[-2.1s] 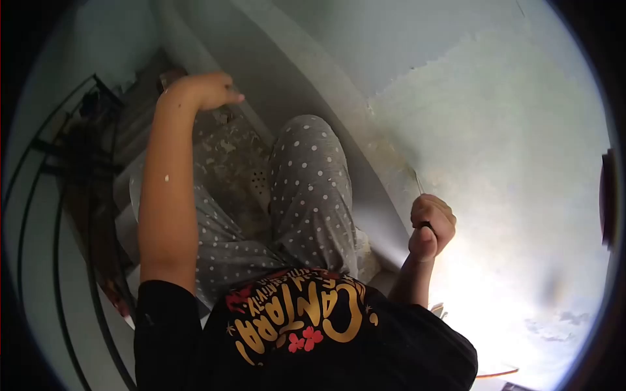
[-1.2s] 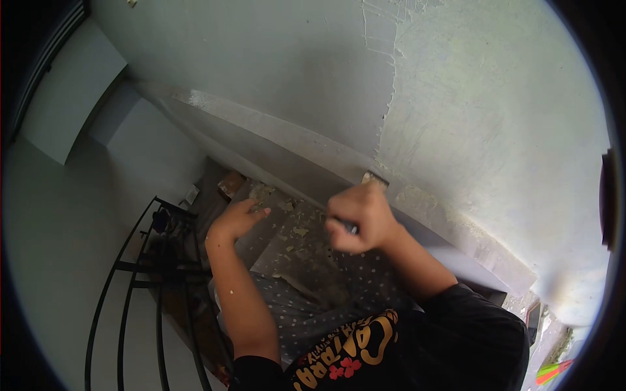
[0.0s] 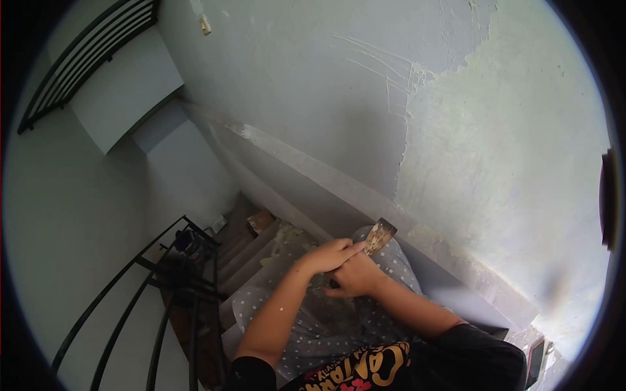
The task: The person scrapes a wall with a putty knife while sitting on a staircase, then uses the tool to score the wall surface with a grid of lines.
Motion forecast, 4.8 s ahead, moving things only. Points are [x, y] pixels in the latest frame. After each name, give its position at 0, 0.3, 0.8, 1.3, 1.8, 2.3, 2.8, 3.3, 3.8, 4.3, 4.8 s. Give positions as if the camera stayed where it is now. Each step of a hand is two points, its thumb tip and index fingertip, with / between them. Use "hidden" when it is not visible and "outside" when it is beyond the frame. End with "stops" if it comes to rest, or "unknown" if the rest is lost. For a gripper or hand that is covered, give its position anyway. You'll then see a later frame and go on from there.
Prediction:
putty knife with dark handle: [368, 251] [364, 261] [310, 216] [352, 111] [370, 157] [369, 167] [371, 104] [370, 105] [372, 119] [369, 157] [369, 192]
left hand: [363, 246]/[352, 255] [360, 263]/[353, 257] [318, 217]/[322, 217] [365, 114]/[353, 109] [375, 150]/[375, 163] [379, 163]/[375, 181] [380, 94]/[380, 121] [379, 91]/[377, 122] [384, 104]/[380, 133] [379, 148]/[375, 171] [377, 187]/[375, 199]
right hand: [326, 290]/[334, 275] [335, 296]/[337, 284] [420, 247]/[428, 237] [343, 327]/[327, 306] [348, 324]/[331, 307] [344, 326]/[331, 314] [346, 326]/[332, 311] [347, 328]/[330, 312] [349, 328]/[332, 315] [345, 329]/[331, 316] [342, 323]/[331, 309]

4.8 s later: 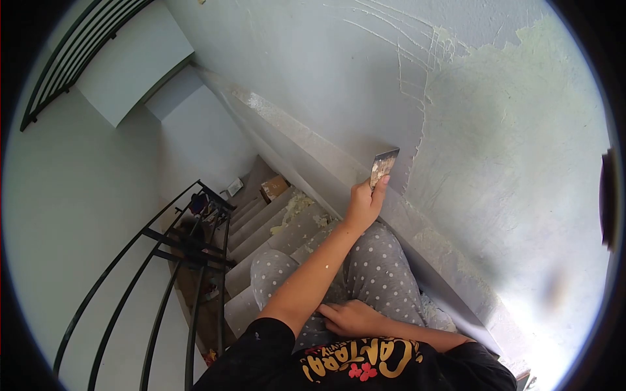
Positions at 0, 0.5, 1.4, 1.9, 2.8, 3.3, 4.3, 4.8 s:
putty knife with dark handle: [376, 183] [365, 199] [366, 205] [366, 205] [366, 203] [365, 209] [358, 184] [368, 206]
left hand: [385, 178]/[382, 191] [373, 199]/[361, 212] [369, 209]/[355, 217] [372, 206]/[358, 216] [370, 205]/[359, 218] [366, 211]/[359, 218] [361, 187]/[359, 197] [372, 206]/[364, 217]
right hand: [328, 322]/[318, 307] [328, 323]/[317, 306] [328, 323]/[317, 307] [328, 324]/[315, 308] [343, 297]/[341, 292] [368, 191]/[380, 205] [349, 216]/[363, 230] [340, 283]/[342, 283]

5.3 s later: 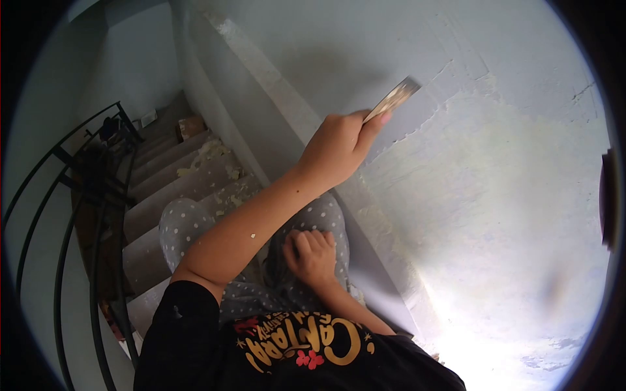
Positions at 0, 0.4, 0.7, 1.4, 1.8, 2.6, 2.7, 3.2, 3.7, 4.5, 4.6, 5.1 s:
putty knife with dark handle: [373, 114] [439, 67] [432, 75] [372, 211] [520, 144] [508, 45] [509, 46] [512, 54] [506, 51] [474, 51] [470, 48] [490, 51]
left hand: [387, 115]/[362, 138] [455, 75]/[417, 96] [449, 81]/[416, 103] [375, 201]/[377, 222] [286, 159]/[301, 186] [273, 145]/[279, 160] [276, 147]/[282, 162] [276, 149]/[282, 163] [278, 150]/[284, 165] [325, 142]/[323, 157] [321, 142]/[319, 158] [451, 96]/[439, 83]
right hand: [292, 240]/[295, 238] [294, 245]/[297, 241] [295, 244]/[299, 240] [347, 242]/[361, 235] unknown

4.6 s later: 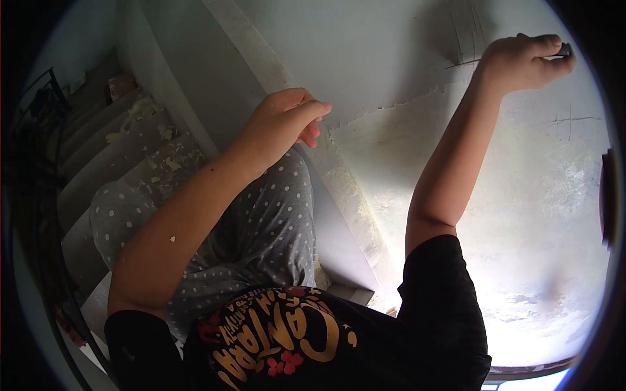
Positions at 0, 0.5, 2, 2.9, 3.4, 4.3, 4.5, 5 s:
putty knife with dark handle: [499, 59] [518, 72] [394, 96] [353, 121] [345, 145] [347, 169] [340, 170] [337, 158]
left hand: [328, 104]/[318, 122] [472, 92]/[459, 75] [365, 111]/[354, 108] [329, 135]/[321, 131] [324, 146]/[313, 147] [331, 141]/[317, 146] [328, 135]/[325, 152] [323, 127]/[316, 140]
right hand: [555, 51]/[561, 54] [548, 36]/[560, 51] [437, 57]/[446, 58] [386, 100]/[391, 102] [356, 121]/[385, 116] [349, 182]/[353, 170] [339, 181]/[346, 170] [338, 167]/[345, 156]

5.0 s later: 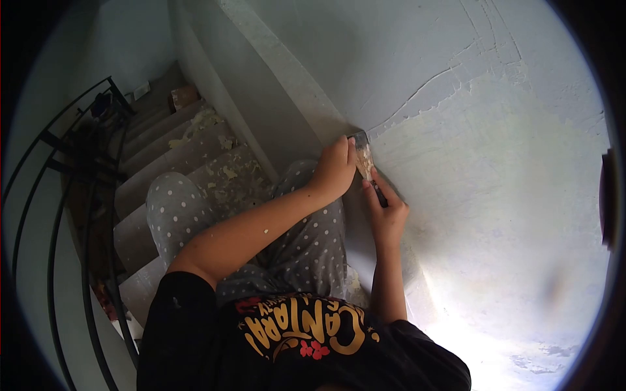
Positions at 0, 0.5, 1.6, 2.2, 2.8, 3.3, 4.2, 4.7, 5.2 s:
putty knife with dark handle: [368, 172] [384, 182] [387, 172] [398, 177] [387, 151] [412, 167] [423, 165] [404, 130] [435, 153]
left hand: [352, 139]/[348, 154] [372, 156]/[370, 176] [381, 143]/[375, 160] [393, 149]/[386, 163] [380, 117]/[375, 133] [404, 135]/[396, 150] [419, 128]/[413, 145] [399, 94]/[397, 115] [432, 122]/[421, 134]
right hand: [368, 182]/[377, 170] [384, 196]/[392, 186] [387, 181]/[393, 171] [397, 189]/[403, 178] [385, 157]/[391, 146] [413, 176]/[418, 165] [426, 173]/[428, 162] [407, 140]/[412, 129] [438, 163]/[440, 154]

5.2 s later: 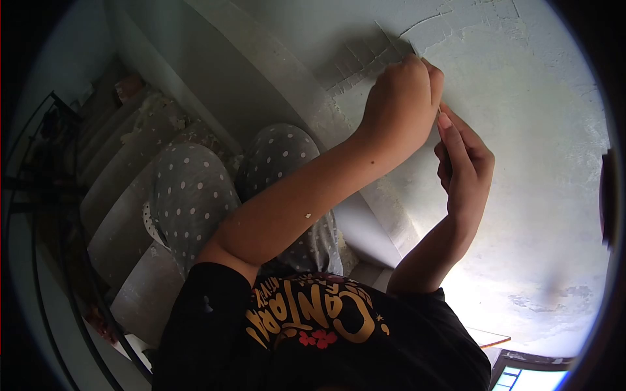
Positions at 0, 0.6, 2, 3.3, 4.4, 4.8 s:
putty knife with dark handle: [437, 106] [451, 108] [448, 110] [425, 51] [443, 79] [449, 81]
left hand: [433, 74]/[417, 86] [440, 67]/[425, 80] [451, 122]/[415, 96] [458, 119]/[426, 58] [455, 165]/[441, 82] [459, 176]/[443, 83]
right hand: [445, 117]/[440, 107] [457, 119]/[452, 108] [451, 117]/[446, 108] [437, 64]/[427, 59] [450, 89]/[443, 86] [457, 94]/[449, 86]

